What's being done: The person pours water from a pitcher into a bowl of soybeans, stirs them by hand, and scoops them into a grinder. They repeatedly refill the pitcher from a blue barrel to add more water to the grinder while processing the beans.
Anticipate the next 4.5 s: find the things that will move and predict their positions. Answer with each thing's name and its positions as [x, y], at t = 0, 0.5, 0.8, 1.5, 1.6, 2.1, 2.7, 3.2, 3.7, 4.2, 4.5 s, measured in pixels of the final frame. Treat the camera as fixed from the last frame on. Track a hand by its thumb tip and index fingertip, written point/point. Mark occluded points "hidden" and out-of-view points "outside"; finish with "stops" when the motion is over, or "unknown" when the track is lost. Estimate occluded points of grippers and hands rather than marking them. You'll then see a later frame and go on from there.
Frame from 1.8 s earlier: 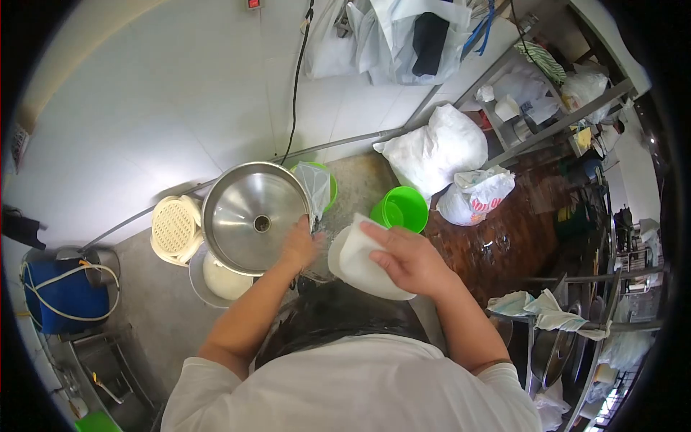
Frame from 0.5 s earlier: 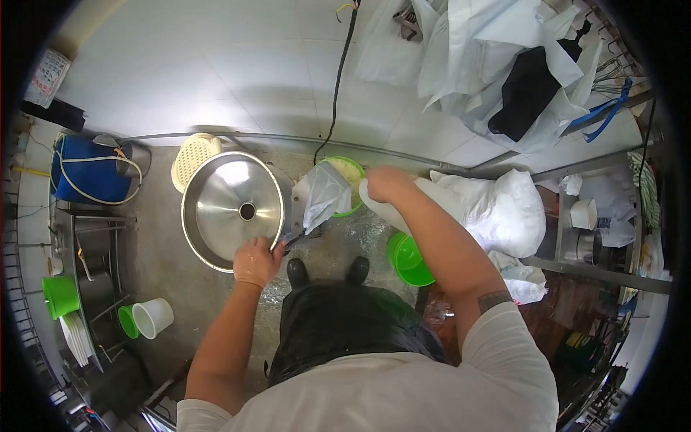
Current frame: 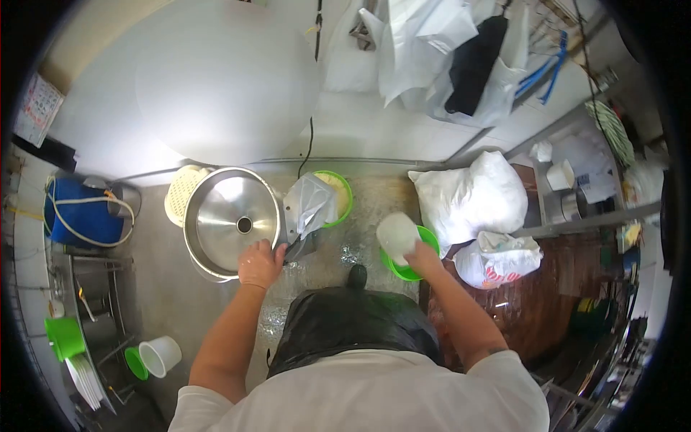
white plastic pitcher: [397, 237] [413, 383] [394, 430] outside outside outside outside outside outside outside outside
left hand: [282, 245]/[267, 250] [275, 258]/[270, 255] [266, 261]/[264, 247] [375, 431]/[370, 424] outside/[377, 426] outside outside outside outside outside outside
right hand: [405, 253]/[414, 243] [413, 389]/[417, 388] outside outside outside outside outside outside outside outside outside

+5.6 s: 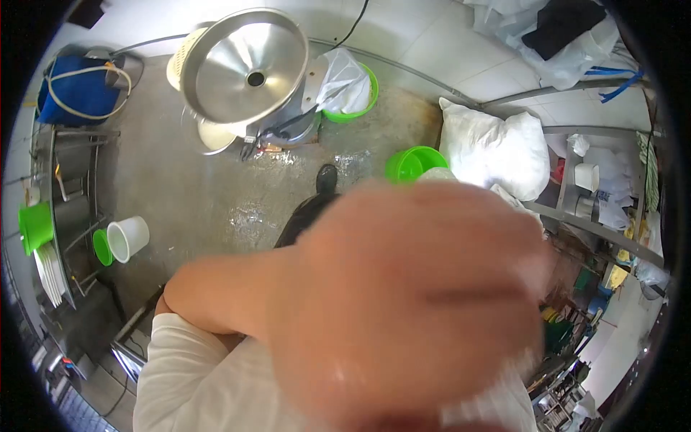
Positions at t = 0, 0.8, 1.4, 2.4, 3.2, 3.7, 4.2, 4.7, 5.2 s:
white plastic pitcher: [436, 176] [409, 106] [418, 79] [430, 91] [428, 94] [461, 75] [462, 153] [454, 216] [450, 224]
left hand: [505, 334]/[520, 303] [333, 67]/[303, 72] [320, 65]/[295, 80] [318, 65]/[295, 78] [314, 65]/[295, 78] [313, 66]/[295, 78] [314, 66]/[295, 78] [307, 71]/[290, 79] [307, 69]/[294, 81]
right hand: [448, 208]/[453, 202] [404, 96]/[413, 97] [404, 56]/[415, 57] [407, 62]/[416, 63] [403, 68]/[412, 69] [413, 58]/[409, 59] [466, 126]/[477, 122] [464, 225]/[466, 228] [456, 235]/[456, 241]

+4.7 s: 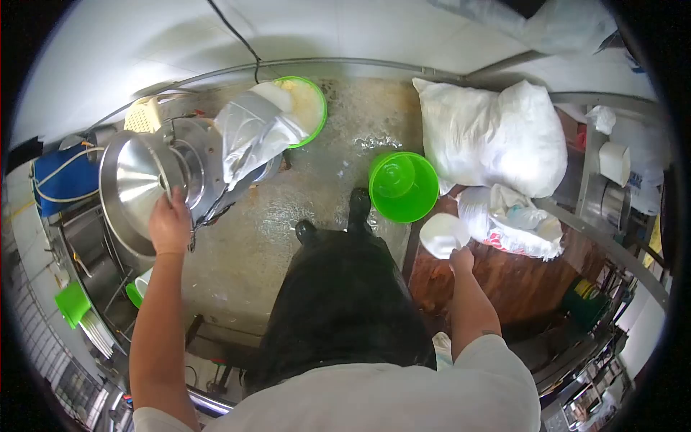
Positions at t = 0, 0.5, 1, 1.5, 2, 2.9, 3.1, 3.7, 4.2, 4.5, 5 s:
green bucket of soybean pulp: [301, 109] [301, 109] [301, 109] [312, 130] [313, 149] [314, 151] [315, 154] [306, 195] stops
empty green bucket: [403, 187] [403, 187] [403, 187] [403, 187] [403, 187] [403, 187] [403, 187] [403, 187] [346, 125] [308, 121] [352, 155]
right hand: [455, 247]/[459, 248] [454, 248]/[456, 252] [307, 142]/[321, 136] [314, 154]/[325, 146] [306, 169]/[319, 167] [313, 177]/[326, 172] [318, 182]/[329, 173] [376, 200]/[367, 204] [357, 146]/[373, 142] [323, 126]/[334, 109] [353, 115]/[355, 108]

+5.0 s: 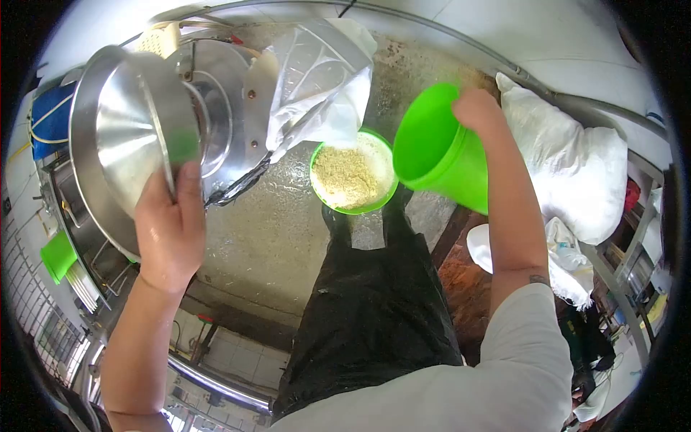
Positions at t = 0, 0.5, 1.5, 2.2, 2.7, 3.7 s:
empty green bucket: [443, 148] [407, 232] [372, 60] stops
left hand: [191, 164]/[191, 166] [191, 165]/[185, 180] [190, 162]/[191, 163] [276, 291]/[276, 278] [131, 147]/[125, 139] [210, 146]/[205, 130]
right hand: [457, 99]/[457, 90] [375, 151]/[377, 142] [372, 129]/[376, 133] [308, 145]/[315, 135] [185, 142]/[189, 130] [169, 131]/[179, 117]

